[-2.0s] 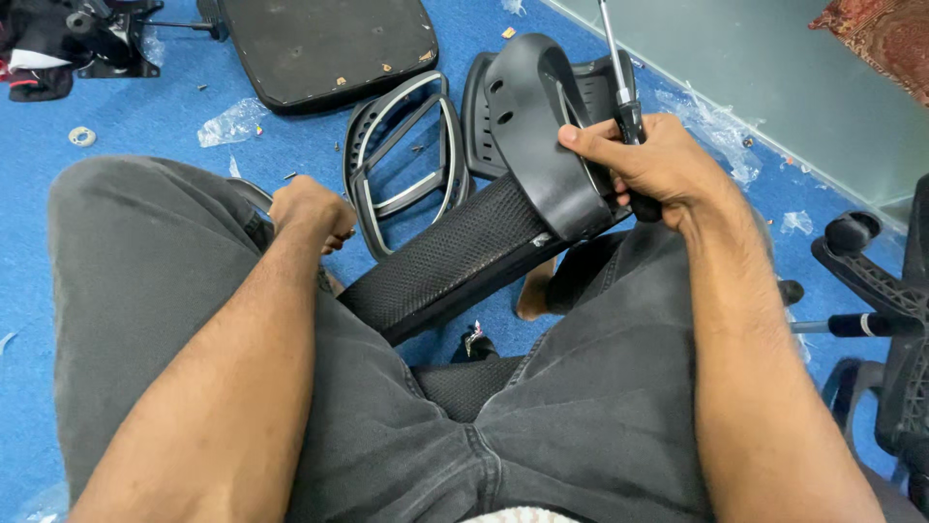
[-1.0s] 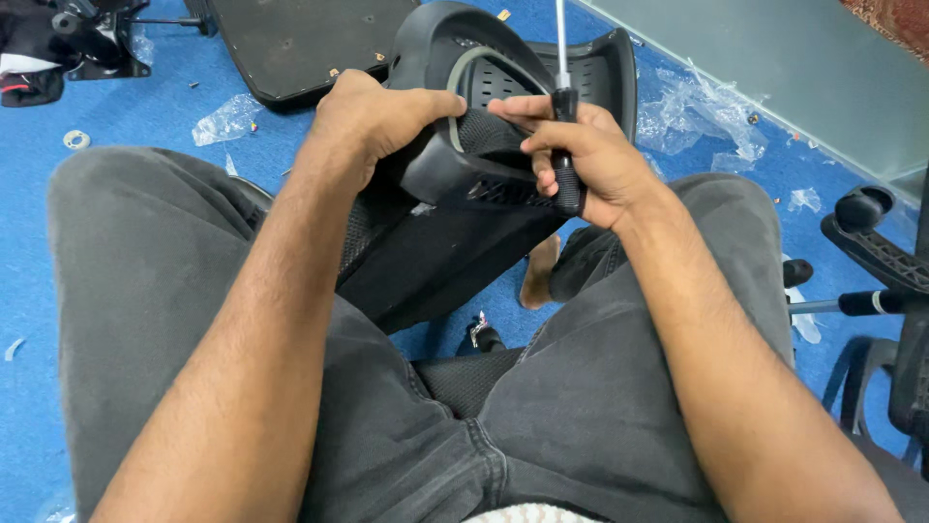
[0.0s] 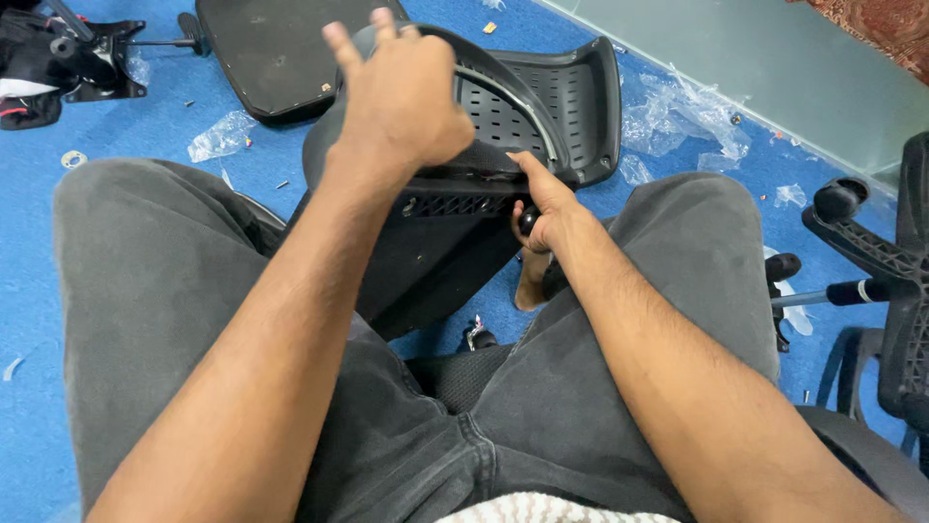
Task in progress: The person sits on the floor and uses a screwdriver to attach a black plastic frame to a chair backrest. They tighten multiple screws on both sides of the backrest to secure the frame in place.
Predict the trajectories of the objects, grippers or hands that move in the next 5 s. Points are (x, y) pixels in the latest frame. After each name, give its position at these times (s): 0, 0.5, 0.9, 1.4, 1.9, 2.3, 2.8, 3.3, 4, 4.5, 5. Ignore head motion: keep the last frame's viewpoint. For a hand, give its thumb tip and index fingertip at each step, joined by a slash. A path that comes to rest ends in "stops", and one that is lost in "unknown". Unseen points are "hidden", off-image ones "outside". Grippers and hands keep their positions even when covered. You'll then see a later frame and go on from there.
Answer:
black-handled screwdriver: (530, 219) (525, 228) (528, 220) (552, 169) (527, 184) (492, 192) (531, 239) (524, 239) (500, 250) (496, 250) (487, 269)
black mesh padded chair backrest: (428, 244) (439, 244) (436, 249) (498, 203) (483, 220) (464, 194) (459, 202) (461, 202) (454, 213) (456, 211) (457, 221)
black plastic loop frame with silver trim: (443, 128) (420, 126) (412, 128) (417, 170) (388, 183) (350, 171) (350, 179) (349, 178) (342, 179) (343, 180) (335, 195)
left hand: (447, 124)/(426, 87) (453, 227)/(447, 168) (453, 228)/(442, 175) (472, 266)/(437, 218) (476, 153)/(426, 183) (459, 153)/(397, 161) (463, 162)/(412, 163) (452, 163)/(406, 167) (427, 186)/(397, 180) (430, 184)/(418, 179) (419, 204)/(408, 202)
right hand: (510, 154)/(516, 187) (524, 156)/(520, 192) (519, 152)/(531, 177) (496, 170)/(526, 179) (467, 199)/(503, 206) (459, 215)/(473, 211) (529, 229)/(538, 271) (521, 227)/(529, 268) (510, 260)/(497, 233) (506, 248)/(500, 268) (498, 270)/(499, 288)

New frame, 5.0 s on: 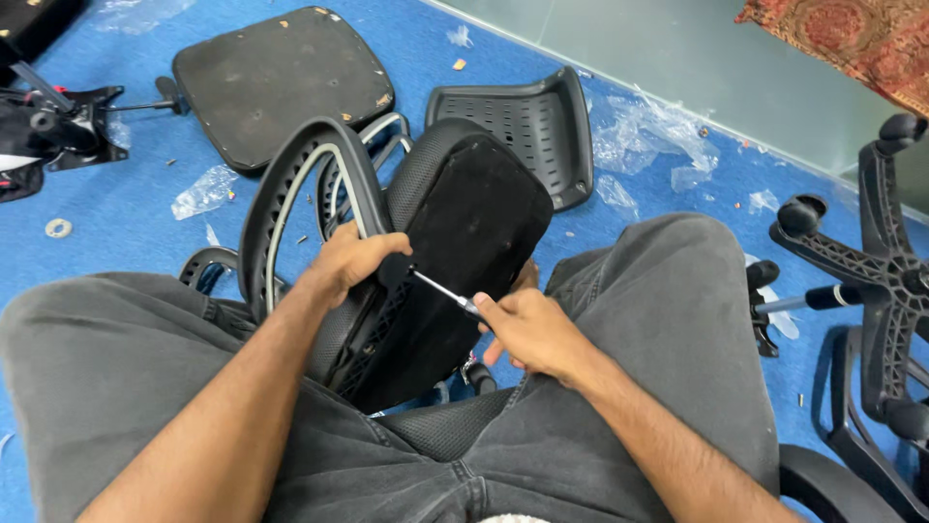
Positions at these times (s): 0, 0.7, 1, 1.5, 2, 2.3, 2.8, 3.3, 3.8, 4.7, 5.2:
black-handled screwdriver: (473, 308) (477, 312) (475, 327) (486, 309) (486, 307) (484, 301) (483, 301) (470, 292) (483, 284) (473, 291) (483, 281)
black mesh padded chair backrest: (443, 261) (439, 261) (440, 262) (440, 255) (437, 253) stops
left hand: (404, 249)/(394, 246) (410, 252)/(398, 245) (414, 254)/(401, 245) (415, 250)/(406, 239) (415, 245)/(406, 236) (416, 243)/(407, 232) (414, 237)/(404, 227) (412, 234)/(403, 226) (413, 235)/(405, 223) (408, 217)/(392, 210) (402, 214)/(384, 205)
right hand: (484, 309)/(487, 326) (488, 314)/(488, 315) (484, 336)/(474, 348) (502, 292)/(491, 328) (503, 300)/(488, 304) (494, 302)/(488, 316) (502, 289)/(490, 311) (478, 312)/(475, 284) (495, 300)/(495, 300) (489, 284)/(485, 316) (499, 281)/(501, 283)

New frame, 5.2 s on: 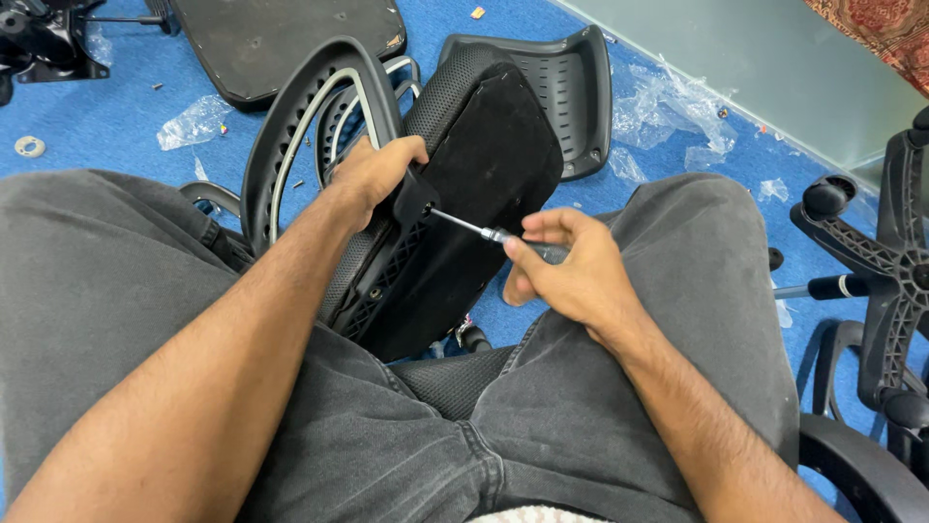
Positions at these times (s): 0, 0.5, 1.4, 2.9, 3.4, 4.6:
left hand: (419, 159)/(397, 148) (409, 156)/(388, 145) (409, 154)/(382, 144) (408, 154)/(372, 143) (410, 156)/(376, 143) (427, 218)/(374, 151)
right hand: (520, 239)/(521, 243) (509, 250)/(502, 233) (527, 222)/(527, 277) (509, 247)/(510, 224) (527, 233)/(535, 216) (528, 220)/(522, 236)

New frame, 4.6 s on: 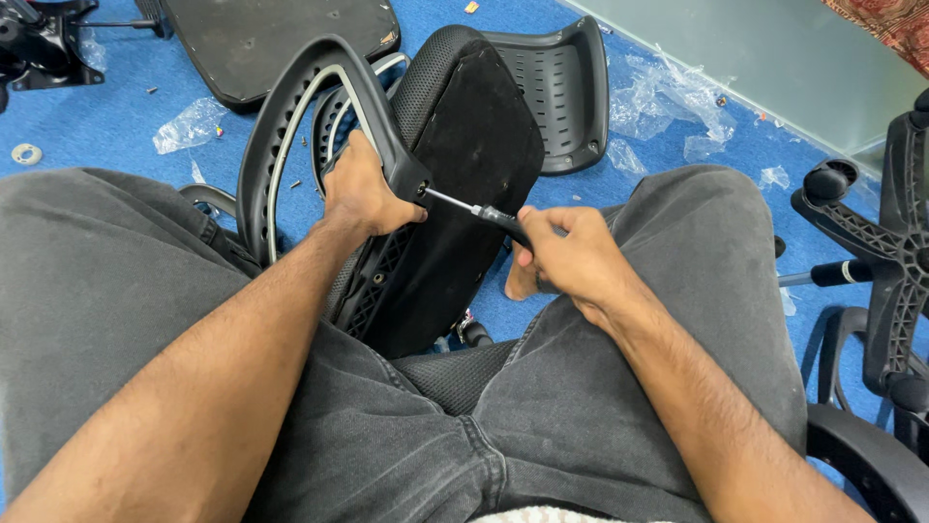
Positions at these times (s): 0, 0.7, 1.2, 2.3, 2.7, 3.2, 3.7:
right hand: (524, 216)/(518, 232) (519, 228)/(539, 206) (524, 208)/(538, 210) (537, 195)/(539, 191) (533, 203)/(548, 193) (518, 214)/(513, 221) (528, 204)/(524, 207)

